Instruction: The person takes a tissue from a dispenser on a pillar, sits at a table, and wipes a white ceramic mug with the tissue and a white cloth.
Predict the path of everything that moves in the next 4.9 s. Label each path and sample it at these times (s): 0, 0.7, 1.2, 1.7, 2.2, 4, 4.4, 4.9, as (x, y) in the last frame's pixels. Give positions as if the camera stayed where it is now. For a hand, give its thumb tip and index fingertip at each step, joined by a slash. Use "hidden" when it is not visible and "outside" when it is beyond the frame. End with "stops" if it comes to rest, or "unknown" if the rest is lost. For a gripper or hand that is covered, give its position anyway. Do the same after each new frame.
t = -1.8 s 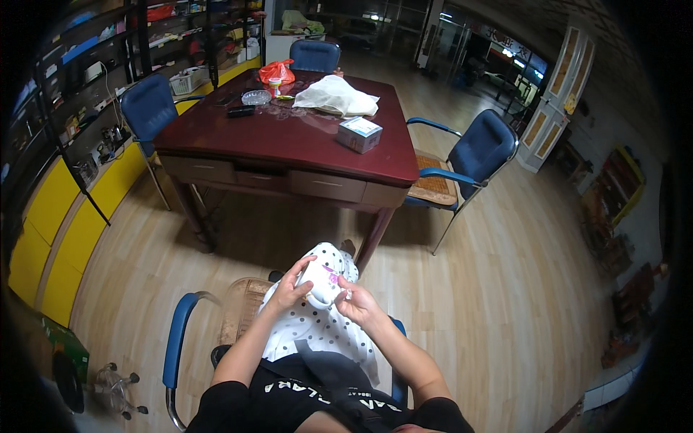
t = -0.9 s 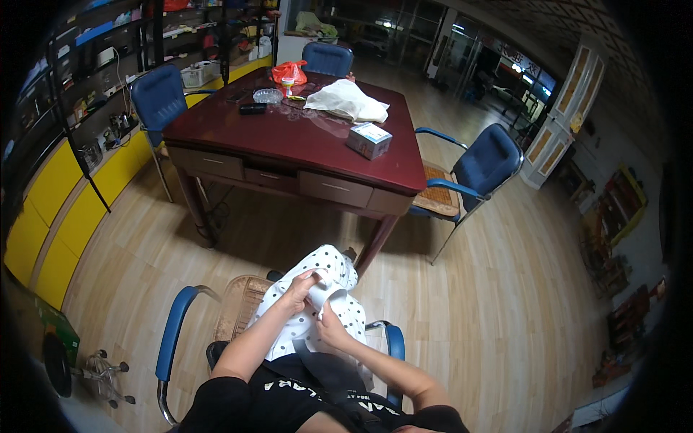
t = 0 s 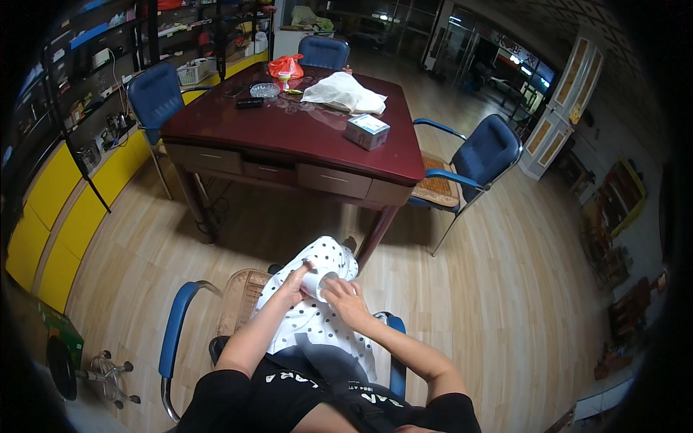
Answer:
white ceramic mug with pink flowers: (317, 285) (320, 281) (322, 283) (326, 266) (331, 259) (331, 248) (321, 266) (320, 247)
left hand: (310, 261)/(317, 269) (317, 261)/(320, 268) (317, 262)/(321, 266) (316, 246)/(324, 250) (324, 248)/(330, 246) (316, 234)/(328, 233) (304, 253)/(315, 256) (312, 245)/(316, 232)
right hand: (337, 301)/(324, 288) (323, 278)/(314, 275) (324, 290)/(317, 286) (331, 286)/(323, 277) (325, 286)/(325, 268) (323, 268)/(324, 248) (320, 281)/(314, 257) (334, 232)/(320, 238)

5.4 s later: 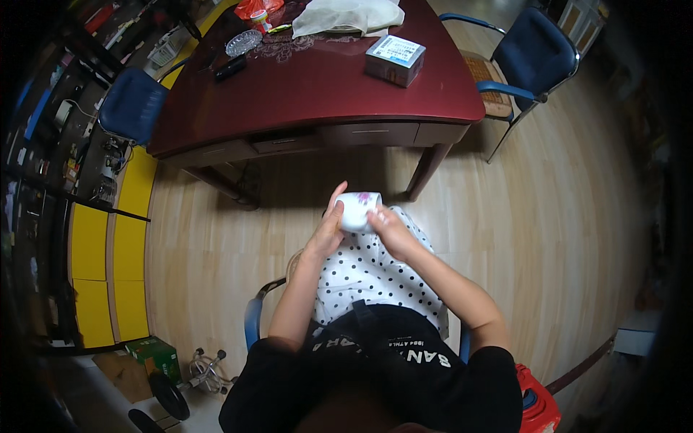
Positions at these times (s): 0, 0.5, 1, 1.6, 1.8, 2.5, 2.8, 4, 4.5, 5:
white ceramic mug with pink flowers: (358, 211) (348, 216) (350, 215) (374, 213) (370, 205) (380, 209) (372, 209) (367, 196) (373, 212) (376, 219)
crumpled white tissue: hidden (355, 240) (416, 193) (389, 223) (393, 225) (379, 226) (381, 232) (464, 183) hidden hidden
left hand: (341, 204)/(349, 190) (328, 199)/(342, 199) (332, 196)/(371, 198) (363, 197)/(367, 189) (347, 183)/(362, 182) (356, 184)/(379, 185) (361, 188)/(374, 184) (331, 173)/(366, 172) (364, 193)/(371, 186) (365, 200)/(373, 199)
right hand: (370, 213)/(359, 210) (358, 241)/(347, 229) (435, 194)/(419, 181) (383, 224)/(376, 212) (411, 222)/(396, 215) (390, 236)/(380, 228) (381, 229)/(374, 223) (461, 188)/(464, 175) (385, 243)/(368, 224) (384, 238)/(381, 230)

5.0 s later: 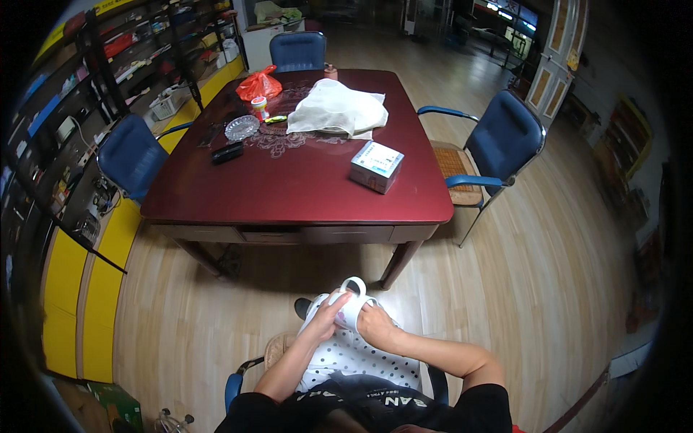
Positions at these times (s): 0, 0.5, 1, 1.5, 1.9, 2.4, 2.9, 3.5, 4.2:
white ceramic mug with pink flowers: (353, 311) (356, 319) (348, 320) (342, 310) (345, 312) (345, 306) (341, 304) (351, 308) (349, 302)
crumpled white tissue: hidden hidden hidden (349, 317) (353, 312) (352, 308) (357, 292) (364, 306) (403, 276)
left hand: (344, 294)/(351, 293) (352, 311)/(353, 301) (348, 307)/(351, 302) (329, 296)/(336, 294) (335, 302)/(339, 299) (330, 296)/(342, 298) (345, 305)/(326, 294) (330, 298)/(343, 297) (326, 290)/(350, 291)
right hand: (360, 327)/(357, 320) (348, 342)/(339, 322) (360, 344)/(345, 329) (352, 335)/(346, 325) (347, 319)/(346, 309) (350, 319)/(351, 312) (362, 288)/(359, 291) (362, 318)/(361, 313) (422, 267)/(414, 264)

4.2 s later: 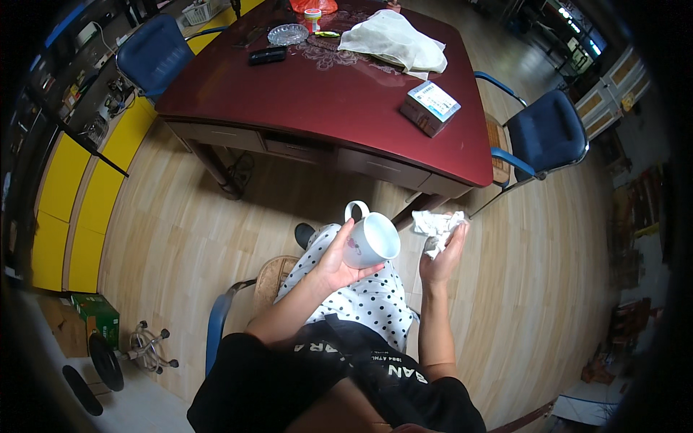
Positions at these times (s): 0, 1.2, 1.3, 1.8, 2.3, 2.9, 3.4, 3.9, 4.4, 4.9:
white ceramic mug with pink flowers: (370, 240) (359, 233) (356, 232) (375, 250) (369, 256) (369, 250) (377, 247) (368, 247) (375, 246) (373, 245)
crumpled white tissue: (436, 228) (374, 244) (377, 237) (375, 267) (376, 277) (386, 253) (402, 239) (383, 261) (398, 237) (401, 255)
left hand: (350, 220)/(373, 228) (349, 225)/(346, 213) (359, 234)/(343, 212) (359, 227)/(372, 231) (352, 231)/(368, 237) (355, 228)/(364, 229) (380, 266)/(361, 225) (352, 220)/(374, 238) (380, 262)/(374, 223) (367, 237)/(371, 225)
right hand: (458, 225)/(451, 219) (375, 255)/(373, 248) (382, 245)/(373, 240) (374, 276)/(377, 267) (372, 286)/(372, 272) (370, 271)/(378, 261) (400, 240)/(386, 236) (369, 272)/(376, 263) (401, 239)/(384, 235) (397, 264)/(396, 248)

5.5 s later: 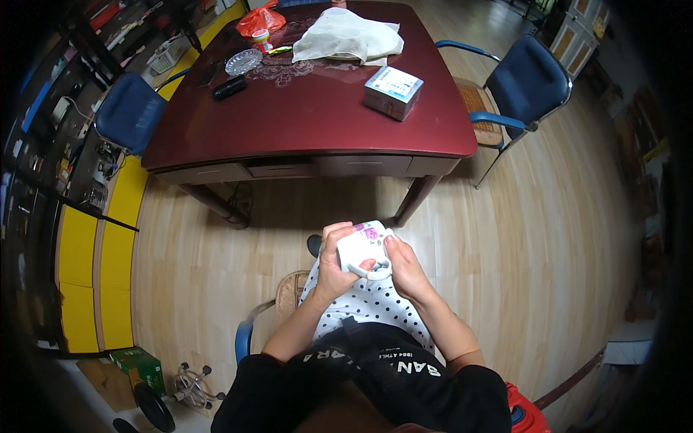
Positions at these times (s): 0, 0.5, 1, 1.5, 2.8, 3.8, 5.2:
white ceramic mug with pink flowers: (363, 248) (358, 248) (367, 255) (355, 247) (349, 279) (364, 285) (396, 221)
crumpled white tissue: (389, 237) (377, 258) (383, 272) (379, 262) (431, 255) hidden hidden
left hand: (375, 262)/(353, 231) (349, 244)/(351, 230) (345, 236)/(362, 237) (330, 236)/(343, 224) (275, 248)/(370, 225) (364, 272)/(365, 263) (391, 206)/(398, 213)
right hand: (388, 238)/(370, 241) (364, 267)/(367, 254) (383, 280)/(381, 268) (377, 270)/(370, 258) (435, 245)/(430, 236) (362, 295)/(353, 277) (380, 207)/(371, 201)

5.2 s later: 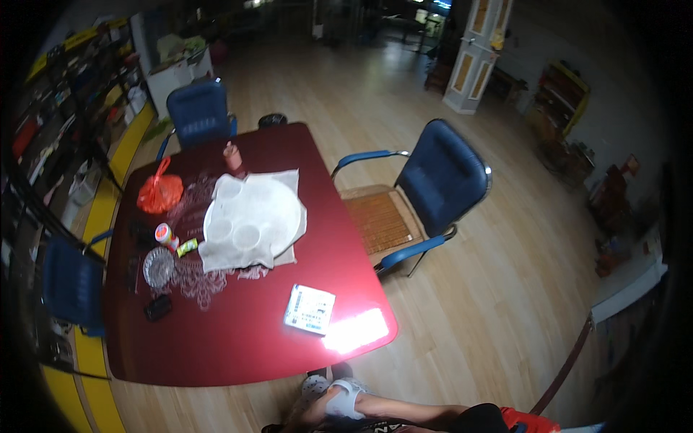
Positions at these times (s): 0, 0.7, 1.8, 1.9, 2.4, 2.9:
white ceramic mug with pink flowers: (344, 398) (418, 365) (579, 320) (584, 317) (606, 320) (615, 337)
crumpled white tissue: hidden hidden hidden hidden (614, 321) (621, 341)
left hand: (337, 391)/(344, 389) (423, 348)/(423, 352) (587, 309)/(580, 316) (593, 307)/(587, 314) (610, 312)/(607, 321) (618, 336)/(616, 336)
right hand: (329, 400)/(320, 395) (411, 365)/(404, 359) (561, 330)/(553, 331) (570, 326)/(563, 327) (613, 322)/(615, 321) (620, 340)/(622, 342)

